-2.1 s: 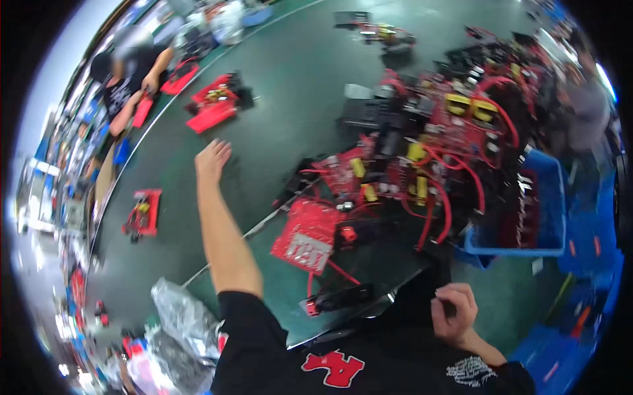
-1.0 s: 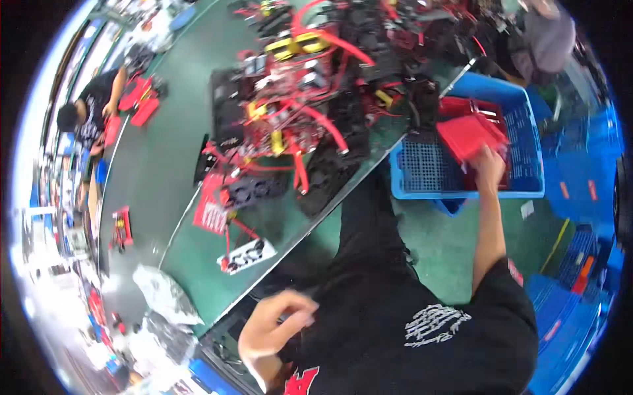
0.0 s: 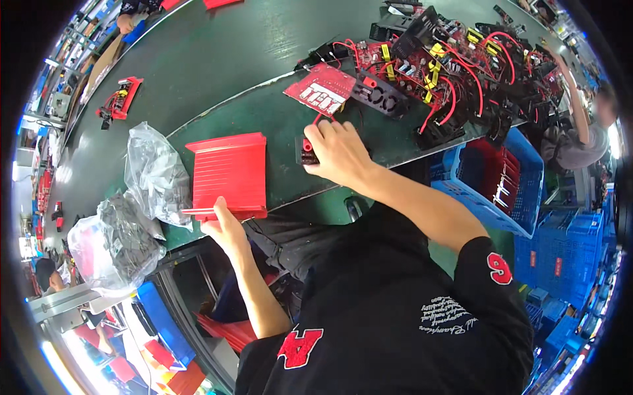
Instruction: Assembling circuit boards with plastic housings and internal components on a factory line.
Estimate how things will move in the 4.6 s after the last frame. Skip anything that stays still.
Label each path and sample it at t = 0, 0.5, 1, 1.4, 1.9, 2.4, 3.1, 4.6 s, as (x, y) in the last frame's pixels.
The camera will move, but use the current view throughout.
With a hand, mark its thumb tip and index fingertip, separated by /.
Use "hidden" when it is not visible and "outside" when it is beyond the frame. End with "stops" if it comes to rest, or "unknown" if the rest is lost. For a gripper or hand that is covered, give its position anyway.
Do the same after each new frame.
red ribbed housing shell: (229, 176) (238, 171) (238, 171) (238, 171) (238, 171) (238, 171) (230, 192) (245, 179)
red circuit board with wired black end panels: (321, 91) (243, 32) (324, 142) (355, 169) (343, 172) (350, 187) (357, 172) (322, 176)
left hand: (220, 197)/(212, 197) (240, 144)/(209, 140) (262, 194)/(276, 177) (342, 154)/(325, 144) (354, 163)/(305, 157) (385, 197)/(323, 189) (211, 206)/(198, 215) (234, 159)/(230, 147)
right hand: (310, 165)/(313, 128) outside (413, 86)/(388, 70) (396, 151)/(378, 156) (359, 207)/(367, 180) (385, 238)/(365, 193) (414, 214)/(394, 184) (325, 234)/(321, 196)

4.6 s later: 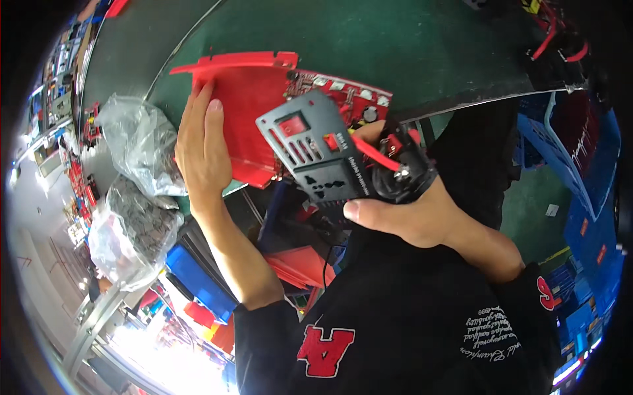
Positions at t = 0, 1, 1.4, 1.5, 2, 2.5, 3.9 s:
red ribbed housing shell: (247, 117) (228, 111) (206, 117) (209, 113) (207, 114) (200, 119) (234, 21)
red circuit board with wired black end panels: (341, 128) (162, 185) (207, 171) (212, 169) (204, 179) (186, 188) (190, 11)
left hand: (214, 104)/(212, 84) (213, 108)/(205, 88) (286, 154)/(263, 141) (282, 148)/(262, 141) (295, 147)/(265, 142) (305, 143)/(263, 140) (258, 57)/(305, 48)
right hand: (358, 214)/(352, 146) (298, 122)/(307, 110) (335, 93)/(344, 82) (340, 89)/(345, 78) (336, 96)/(343, 85) (326, 98)/(333, 87) unknown

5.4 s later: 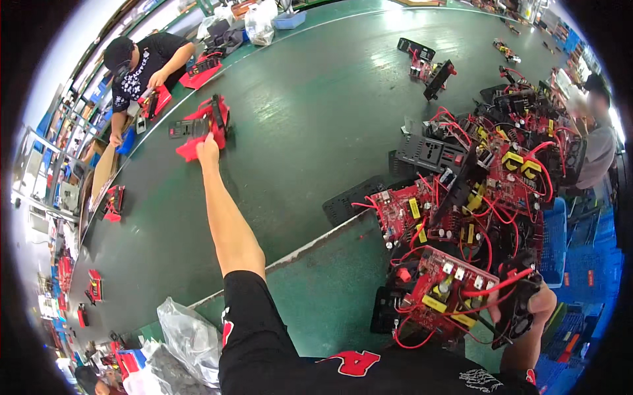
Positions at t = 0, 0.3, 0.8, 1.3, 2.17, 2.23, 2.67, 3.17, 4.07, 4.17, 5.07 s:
red ribbed housing shell: (203, 133) (159, 266) stops
red circuit board with wired black end panels: (205, 122) (152, 247) stops
red circuit board with wired black end panels: (448, 293) (437, 309) (362, 337) (354, 329) (517, 325) (522, 326) (507, 336) (514, 315) (412, 336) (413, 337) (406, 351)
red ribbed housing shell: hidden hidden hidden hidden (493, 200) (483, 196) (494, 213) (436, 348) (299, 323) (299, 324) (294, 316)
left hand: (210, 133)/(215, 140) (238, 141)/(251, 149) (315, 354)/(318, 345) (342, 333)/(304, 317) (495, 222)/(494, 209) (485, 208)/(487, 193) (492, 213)/(489, 213) (411, 354)/(408, 344) (284, 305)/(267, 298) (287, 301)/(275, 295) (266, 282)/(257, 284)
right hand: (535, 305)/(507, 274) (520, 312)/(469, 293) (402, 325)/(383, 321) (365, 359)/(376, 329) (527, 331)/(523, 315) (535, 329)/(531, 314) (524, 330)/(519, 317) (532, 308)/(523, 292) (456, 344)/(439, 319) (457, 346)/(437, 322) (450, 359)/(430, 331)

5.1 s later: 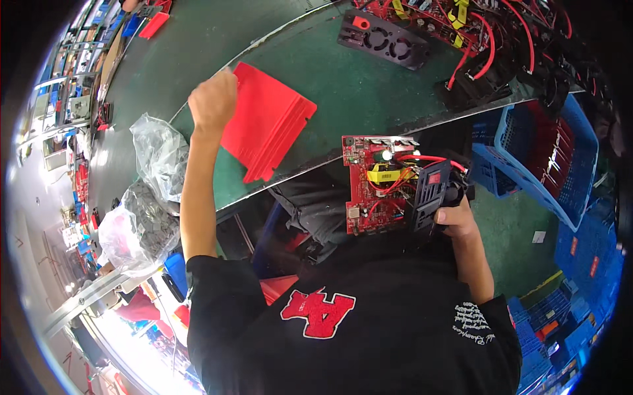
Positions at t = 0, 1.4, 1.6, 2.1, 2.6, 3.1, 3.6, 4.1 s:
red circuit board with wired black end panels: (384, 185) (399, 195) (399, 195) (394, 191) (399, 190) (405, 187) stops
red ribbed housing shell: (265, 120) (272, 103) (281, 97) (285, 95) stops
left hand: (239, 75)/(231, 81) (252, 62)/(245, 53) (249, 68)/(242, 61) (251, 67)/(245, 62) (276, 59)/(270, 51) (270, 60)/(272, 50) (271, 61)/(273, 50) (268, 65)/(272, 52)
right hand: (438, 217)/(420, 173) (448, 228)/(437, 185) (444, 229)/(434, 189) (442, 226)/(431, 186) (446, 226)/(434, 185) (450, 225)/(440, 186) stops

